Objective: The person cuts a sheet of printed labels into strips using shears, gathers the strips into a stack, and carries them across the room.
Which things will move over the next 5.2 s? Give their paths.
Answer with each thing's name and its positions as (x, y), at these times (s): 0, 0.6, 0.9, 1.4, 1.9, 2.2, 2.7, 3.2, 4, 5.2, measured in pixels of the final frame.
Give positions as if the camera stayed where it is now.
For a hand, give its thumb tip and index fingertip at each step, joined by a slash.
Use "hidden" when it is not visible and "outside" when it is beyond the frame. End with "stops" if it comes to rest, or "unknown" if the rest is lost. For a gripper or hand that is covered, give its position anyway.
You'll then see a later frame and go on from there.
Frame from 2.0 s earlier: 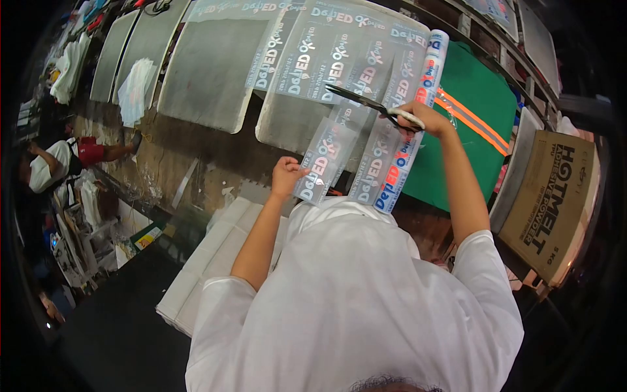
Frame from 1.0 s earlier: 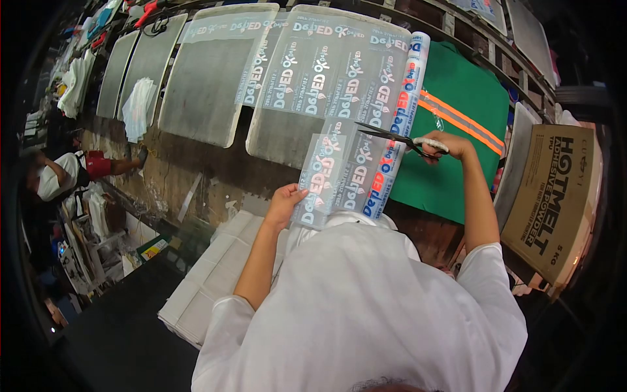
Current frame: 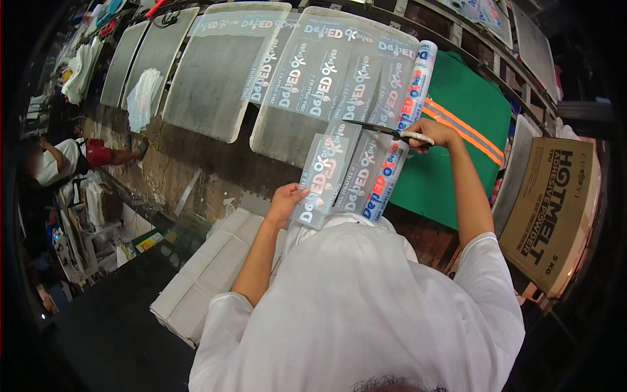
black shears with white-wrapped handle: (394, 133) (378, 125) (371, 122) (423, 144) (424, 149) (420, 153) (409, 146) (391, 112) (325, 40) (300, 25)
stack of cut label strips: (320, 181) (319, 180) (320, 184) (323, 173) (325, 166) (318, 160) (317, 139) (261, 106) (249, 76) (247, 73)
left hand: (308, 188)/(309, 188) (306, 188)/(308, 189) (306, 190)/(307, 191) (312, 180)/(311, 176) (311, 166)/(311, 167) (304, 161)/(301, 167) (310, 144)/(307, 137) (256, 109)/(256, 106) (237, 80)/(243, 80) (235, 82)/(238, 82)
right hand: (408, 140)/(412, 145) (388, 128)/(390, 135) (382, 126)/(386, 134) (436, 161)/(424, 152) (423, 165)/(420, 154) (420, 167)/(416, 157) (413, 165)/(411, 153) (400, 129)/(393, 118) (335, 32)/(331, 51) (307, 18)/(307, 33)

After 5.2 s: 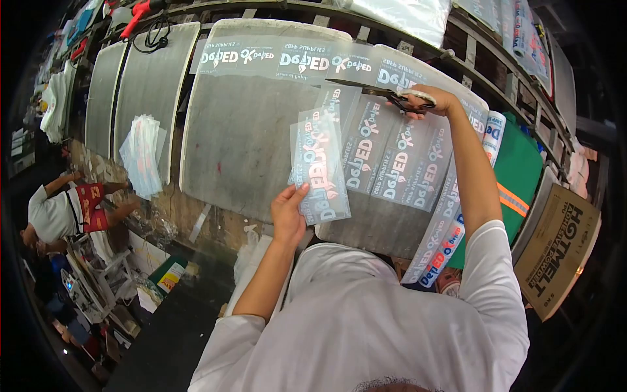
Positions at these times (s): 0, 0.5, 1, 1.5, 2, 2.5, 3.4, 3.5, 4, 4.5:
black shears with white-wrapped handle: (388, 94) (371, 92) (439, 135) (453, 178) (463, 188) (464, 170) (438, 129) (439, 130) (437, 112) (414, 105)
stack of cut label strips: (319, 167) (317, 171) (353, 205) (377, 189) (359, 179) (362, 169) (369, 172) (367, 172) (362, 170) (361, 173)
left hand: (306, 183)/(309, 179) (306, 186)/(308, 182) (343, 222)/(341, 220) (359, 199)/(342, 186) (351, 196)/(337, 188) (359, 185)/(349, 178) (366, 190)/(362, 178) (364, 193)/(361, 180) (357, 191)/(354, 179) (354, 191)/(352, 178)
right hand: (405, 94)/(392, 103) (383, 95)/(375, 100) (454, 153)/(440, 144) (464, 198)/(452, 184) (470, 207)/(463, 194) (474, 180)/(462, 174) (464, 140)/(432, 137) (468, 144)/(433, 138) (455, 118)/(440, 120) (435, 103)/(421, 112)

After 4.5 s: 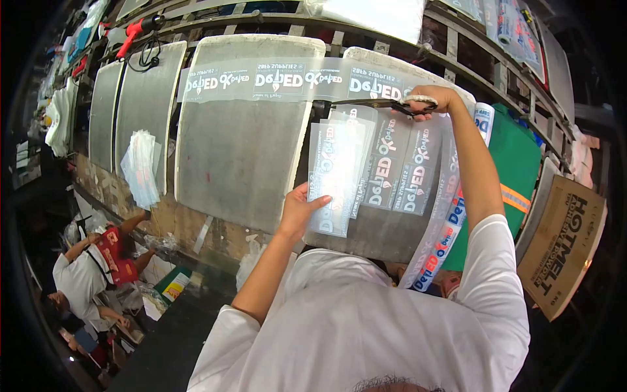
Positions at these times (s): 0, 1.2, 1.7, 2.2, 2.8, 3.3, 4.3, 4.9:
black shears with white-wrapped handle: (387, 104) (455, 198) (446, 155) (448, 134) (439, 112) (420, 109) (487, 241) (478, 251)
stack of cut label strips: (336, 176) (362, 173) (354, 177) (357, 187) (356, 183) (360, 187) (409, 155) (316, 199)
left hand: (329, 195)/(327, 182) (379, 190)/(373, 177) (363, 192)/(356, 177) (359, 200)/(358, 188) (349, 199)/(350, 187) (355, 204)/(355, 192) (415, 193)/(399, 187) (404, 209)/(385, 201)
right hand: (407, 99)/(396, 110) (471, 205)/(443, 201) (461, 159)/(436, 159) (461, 141)/(449, 141) (457, 117)/(447, 121) (438, 112)/(428, 117) (484, 261)/(485, 244) (476, 269)/(478, 252)

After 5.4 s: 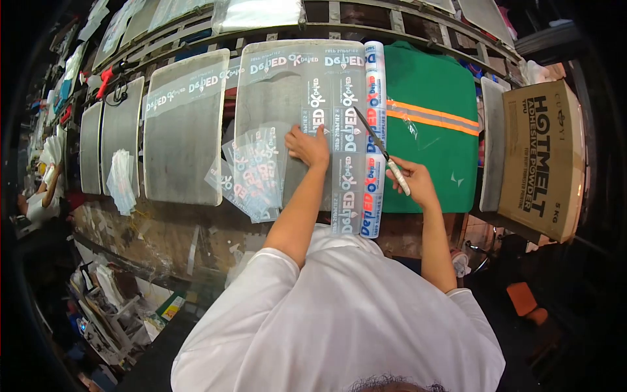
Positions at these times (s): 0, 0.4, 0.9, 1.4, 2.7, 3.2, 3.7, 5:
black shears with white-wrapped handle: (384, 153) (384, 149) (373, 90) (362, 65) (333, 114) (383, 197) (393, 224) (330, 215)
stack of cut label strips: (250, 172) (250, 172) (250, 172) (250, 172) (257, 175) (259, 168) (257, 169) (308, 154)
left hand: (321, 126)/(297, 124) (319, 101)/(302, 98) (307, 102)/(306, 97) (308, 109)/(306, 103) (245, 187)/(231, 184) (243, 182)/(234, 181) (262, 198)/(239, 204) (293, 175)/(276, 167)
right hand: (387, 172)/(388, 155) (387, 170)/(388, 152) (387, 87)/(377, 98) (371, 58)/(372, 70) (348, 120)/(347, 119) (395, 210)/(389, 199) (402, 238)/(399, 227) (323, 229)/(329, 222)

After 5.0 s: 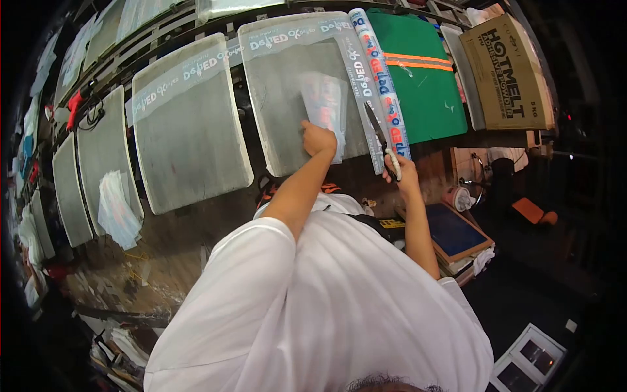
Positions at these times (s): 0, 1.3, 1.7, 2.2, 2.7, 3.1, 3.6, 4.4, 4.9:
black shears with white-wrapped handle: (383, 142) (299, 150) (283, 157) (283, 147) (279, 148) (277, 150) (275, 154) (268, 157) (294, 155)
stack of cut label strips: (324, 113) (176, 169) (184, 170) (182, 156) (150, 161) (154, 158) (158, 157) (119, 212) (118, 208)
left hand: (327, 126)/(308, 123) (171, 185)/(165, 170) (177, 174)/(173, 168) (178, 158)/(175, 159) (149, 163)/(146, 157) (149, 161)/(144, 155) (152, 158)/(148, 155) (98, 199)/(93, 201) (172, 150)/(169, 148)
right hand: (383, 155)/(382, 151) (299, 163)/(304, 153) (285, 169)/(288, 159) (284, 158)/(290, 150) (280, 158)/(286, 149) (277, 161)/(283, 152) (276, 165)/(282, 155) (273, 170)/(280, 161) (294, 171)/(294, 168)

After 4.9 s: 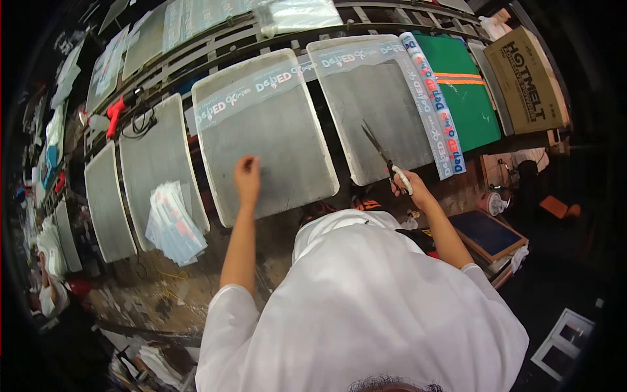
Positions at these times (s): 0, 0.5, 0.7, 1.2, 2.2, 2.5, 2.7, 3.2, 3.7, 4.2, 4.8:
black shears with white-wrapped handle: (388, 162) (425, 114) (415, 84) (403, 70) (391, 57) (389, 52) (395, 65) (398, 96) (408, 126) (387, 179) (371, 174)
long strip of printed label film: (277, 79) (277, 79) (277, 79) (277, 79) (277, 80) (285, 78) (296, 93) (290, 116) (291, 147) (306, 141) (308, 148)
left hand: (258, 157)/(253, 156) (380, 110)/(379, 112) (393, 96)/(393, 101) (381, 60)/(379, 60) (378, 56)/(373, 52) (384, 63)/(380, 60) (390, 88)/(387, 84) (280, 109)/(280, 107) (300, 149)/(303, 142) (341, 137)/(343, 132) (345, 147)/(348, 142)
right hand: (392, 175)/(386, 174) (426, 119)/(420, 125) (418, 88)/(412, 94) (405, 75)/(399, 79) (390, 59)/(386, 64) (388, 56)/(386, 58) (392, 75)/(390, 70) (396, 117)/(393, 105) (407, 143)/(416, 133) (391, 189)/(384, 191) (371, 187)/(368, 182)

